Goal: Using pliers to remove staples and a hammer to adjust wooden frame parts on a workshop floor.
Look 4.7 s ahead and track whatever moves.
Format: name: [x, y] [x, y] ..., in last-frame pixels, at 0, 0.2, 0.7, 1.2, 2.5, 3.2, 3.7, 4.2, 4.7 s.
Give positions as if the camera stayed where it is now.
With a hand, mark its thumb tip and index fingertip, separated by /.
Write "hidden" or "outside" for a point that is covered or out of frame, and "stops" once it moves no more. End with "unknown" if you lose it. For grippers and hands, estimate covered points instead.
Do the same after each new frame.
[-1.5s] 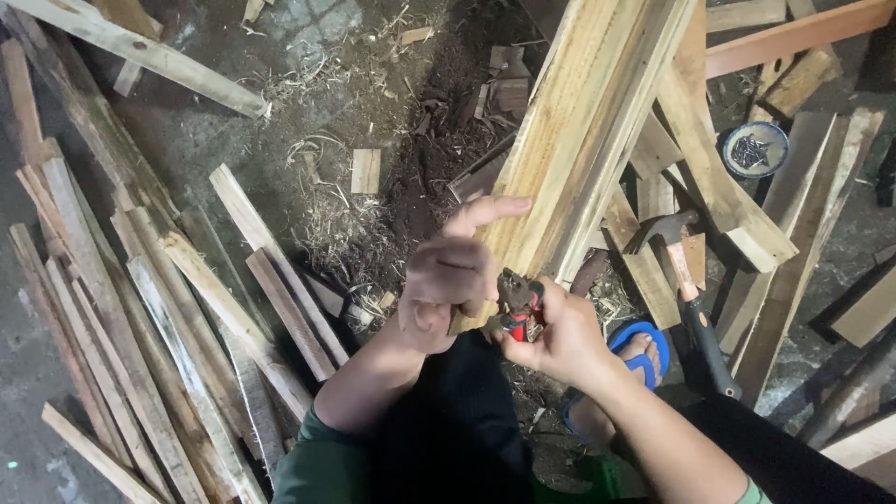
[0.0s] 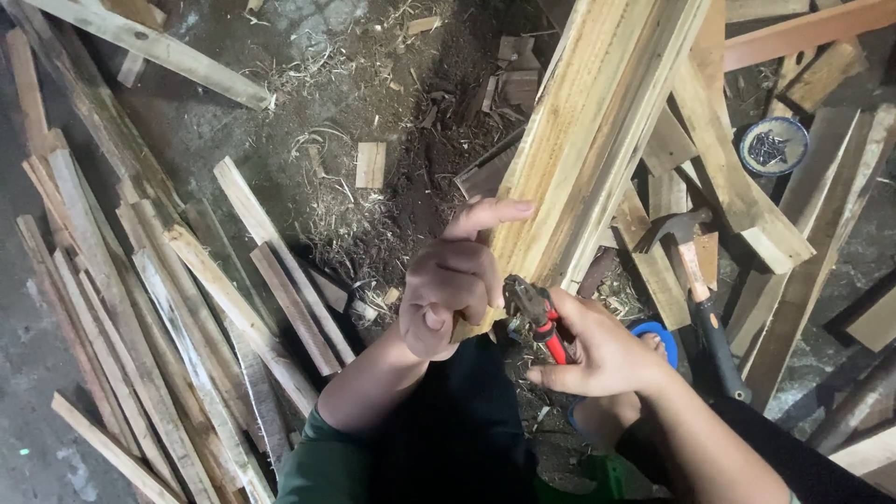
red-handled pliers: [540, 318] [546, 319] [553, 309] [568, 307] [548, 311] [546, 309] [552, 315] [534, 323] [531, 326]
wooden plank panel: [591, 146] [594, 146] [581, 143] [568, 144] [567, 146] [562, 146] [586, 155] [588, 162] [584, 163]
left hand: [431, 324]/[466, 325] [431, 328]/[466, 324] [421, 325]/[461, 323] [430, 309]/[459, 336] [445, 300]/[470, 325] [477, 300]/[490, 315] [486, 322]/[492, 340] [468, 332]/[491, 342] [464, 330]/[485, 341]
right hand: [538, 377]/[527, 310] [556, 397]/[523, 310] [566, 364]/[582, 296] [591, 363]/[592, 305] [540, 352]/[572, 317] [526, 345]/[564, 318] [531, 338]/[557, 332] [518, 366]/[533, 348] [511, 373]/[529, 354]

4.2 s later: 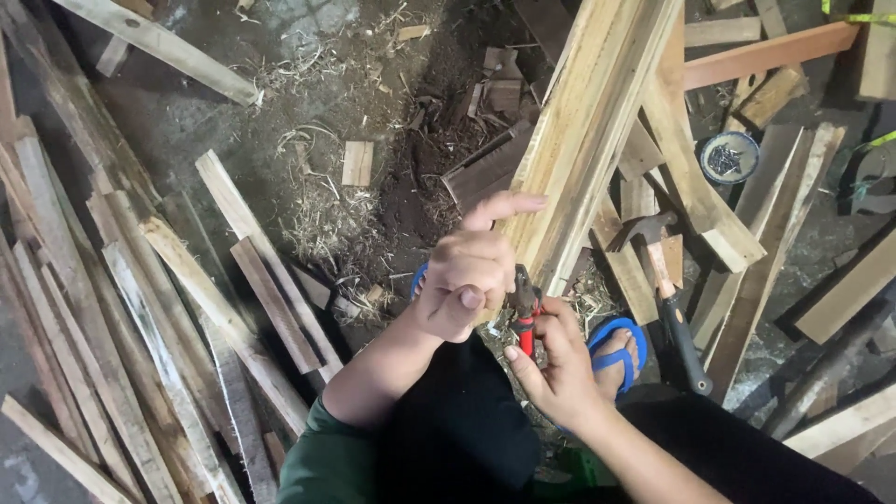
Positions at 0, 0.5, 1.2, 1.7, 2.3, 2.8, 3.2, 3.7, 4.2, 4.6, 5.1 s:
red-handled pliers: [525, 311] [521, 314] [527, 313] [529, 317] [538, 322] [536, 327] [533, 321] [538, 311] [535, 319] [537, 318] [526, 340]
left hand: [477, 294]/[491, 316] [474, 293]/[485, 316] [469, 292]/[485, 319] [471, 293]/[486, 318] [501, 343]/[482, 332] [493, 354]/[471, 337] [477, 349]/[471, 335] [475, 366]/[472, 340] [477, 333]/[469, 329] [489, 329]/[477, 334] [488, 330]/[477, 342]
right hand: [509, 351]/[524, 335] [503, 358]/[520, 341] [513, 351]/[555, 308] [516, 353]/[533, 298] [526, 349]/[541, 313] [526, 368]/[524, 321] [524, 353]/[526, 314] [532, 334]/[548, 296] [530, 355]/[531, 310] [521, 358]/[539, 340] [505, 395]/[515, 372]

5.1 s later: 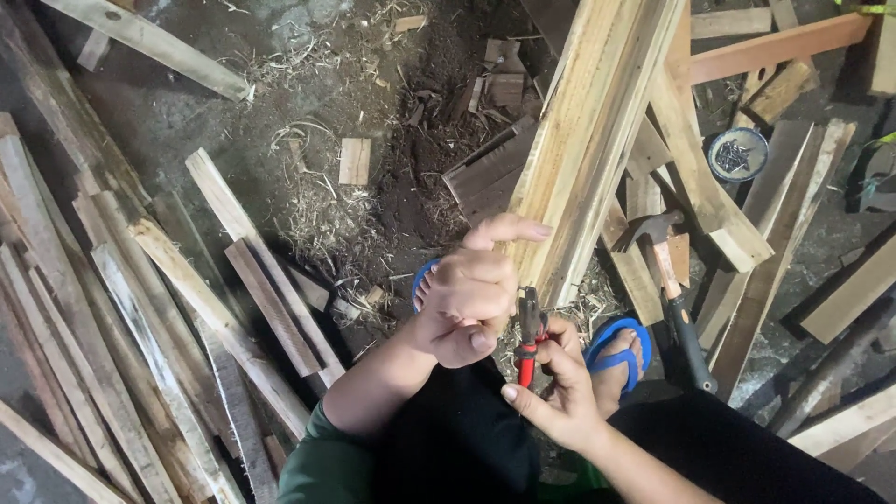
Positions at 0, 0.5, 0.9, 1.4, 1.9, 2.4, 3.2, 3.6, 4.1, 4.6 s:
red-handled pliers: [528, 339] [522, 336] [524, 348] [535, 336] [532, 338] [540, 332] [537, 337] [538, 339] [548, 341] [569, 324]
left hand: [497, 335]/[483, 343] [481, 339]/[487, 343] [484, 341]/[492, 345] [490, 359]/[493, 347] [509, 367]/[492, 346] [496, 343]/[484, 341] [498, 355]/[486, 352] [497, 364]/[488, 358] [508, 375]/[483, 358] [525, 397]/[492, 370]
right hand: [505, 393]/[516, 371] [501, 386]/[509, 364] [501, 393]/[508, 354] [520, 377]/[542, 346] [514, 378]/[524, 331] [532, 378]/[559, 348] [526, 378]/[541, 361] [520, 370]/[543, 321] [540, 358]/[549, 325] [567, 333]/[580, 310]

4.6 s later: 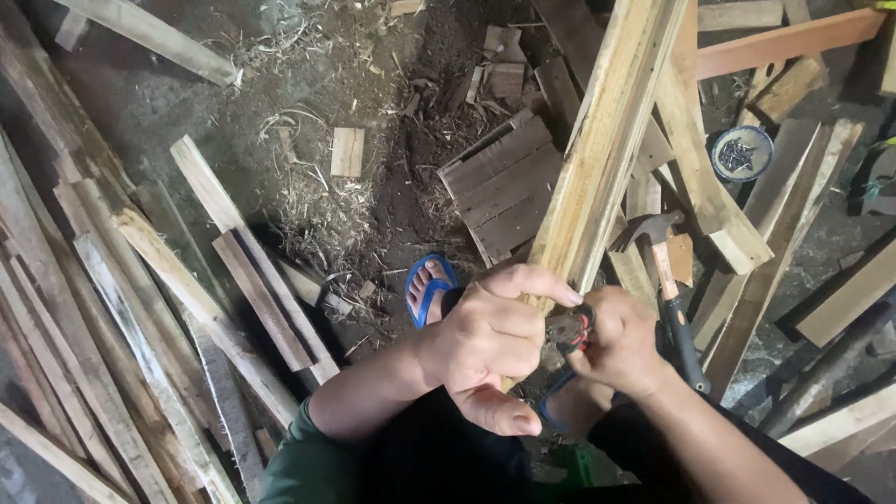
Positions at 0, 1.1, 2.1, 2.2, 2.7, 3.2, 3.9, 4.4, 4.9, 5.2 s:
red-handled pliers: [571, 330] [591, 349] [584, 335] [583, 335] [587, 336] [576, 341] [567, 339] [576, 345] [557, 317] [478, 303]
wooden plank panel: [603, 165] [608, 171] [585, 171] [585, 172] [584, 171] [583, 171] [581, 169] [588, 172] [562, 160] [461, 172]
left hand: [539, 418]/[500, 384] [574, 405]/[523, 382] [533, 400]/[496, 364] [533, 399]/[499, 366] [530, 401]/[497, 366] [534, 401]/[499, 367] [527, 394]/[495, 363] [544, 399]/[505, 366] [466, 354]/[490, 322] [351, 330]/[345, 253]
right hand: [569, 339]/[583, 317] [600, 370]/[608, 361] [586, 349]/[604, 346] [584, 353]/[604, 348] [584, 362]/[599, 351] [576, 362]/[592, 354] [558, 355]/[598, 337] [572, 358]/[584, 328] [533, 348]/[559, 300] [458, 333]/[490, 293]

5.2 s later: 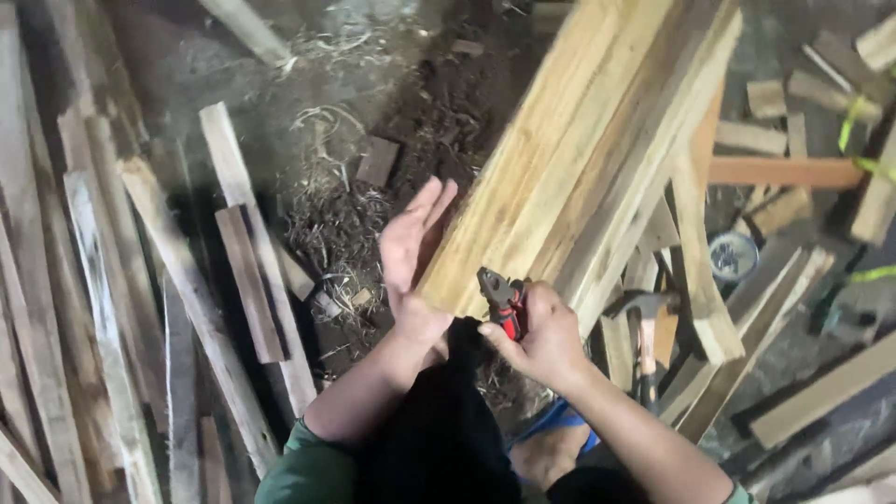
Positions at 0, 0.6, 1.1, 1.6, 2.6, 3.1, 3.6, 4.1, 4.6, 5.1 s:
red-handled pliers: [504, 302] [442, 252] [453, 261] [450, 262] [460, 246] [495, 242] [466, 256] [457, 252] [463, 260] [458, 262]
wooden plank panel: [588, 168] [547, 124] [567, 130] [557, 125] [568, 123] [574, 135] [569, 134] [565, 133] stops
left hand: [420, 293]/[424, 212] [391, 216]/[382, 204] [414, 216]/[411, 235] [416, 215]/[409, 235] [418, 216]/[413, 236] [414, 216]/[413, 239] [415, 215]/[417, 236] [416, 215]/[417, 238] [411, 211]/[420, 237] [423, 215]/[419, 239]
right hand: [478, 327]/[517, 297] [435, 279]/[469, 258] [464, 275]/[481, 269] [455, 281]/[469, 280] [480, 255]/[473, 229] [497, 264]/[521, 246] [472, 280]/[482, 268] [465, 273]/[470, 260] [472, 285]/[491, 262] [463, 287]/[482, 279]

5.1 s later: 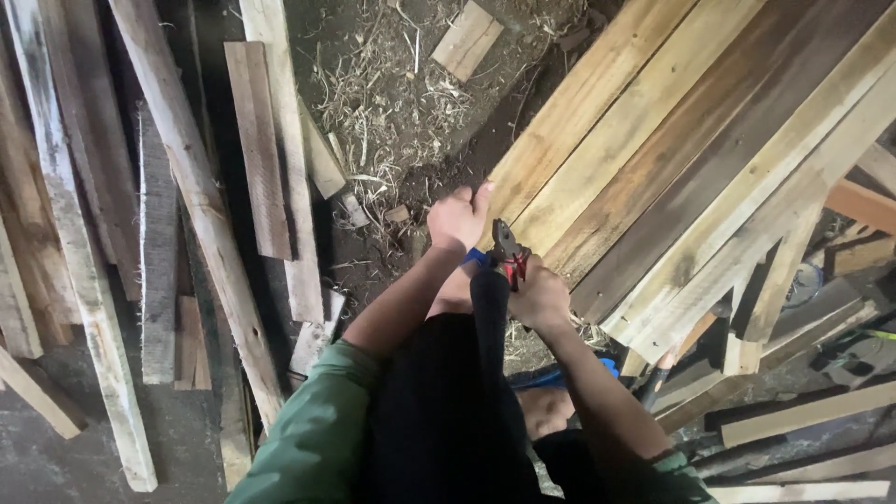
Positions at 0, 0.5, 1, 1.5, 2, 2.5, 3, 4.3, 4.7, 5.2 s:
red-handled pliers: [510, 253] [524, 243] [508, 254] [611, 273] [512, 251] [506, 242] [497, 243] [496, 244] [511, 240] [494, 246]
left hand: [490, 189]/[470, 210] [494, 191]/[471, 209] [493, 189]/[469, 209] [459, 182]/[446, 206] [467, 176]/[457, 202] stops
right hand: [510, 283]/[528, 279] [539, 268]/[557, 244] [510, 279]/[525, 281] [610, 289]/[634, 274] [516, 270]/[519, 260] [510, 262]/[519, 251] [518, 271]/[530, 255] [508, 277]/[517, 271] [527, 271]/[545, 243] [501, 274]/[512, 270]

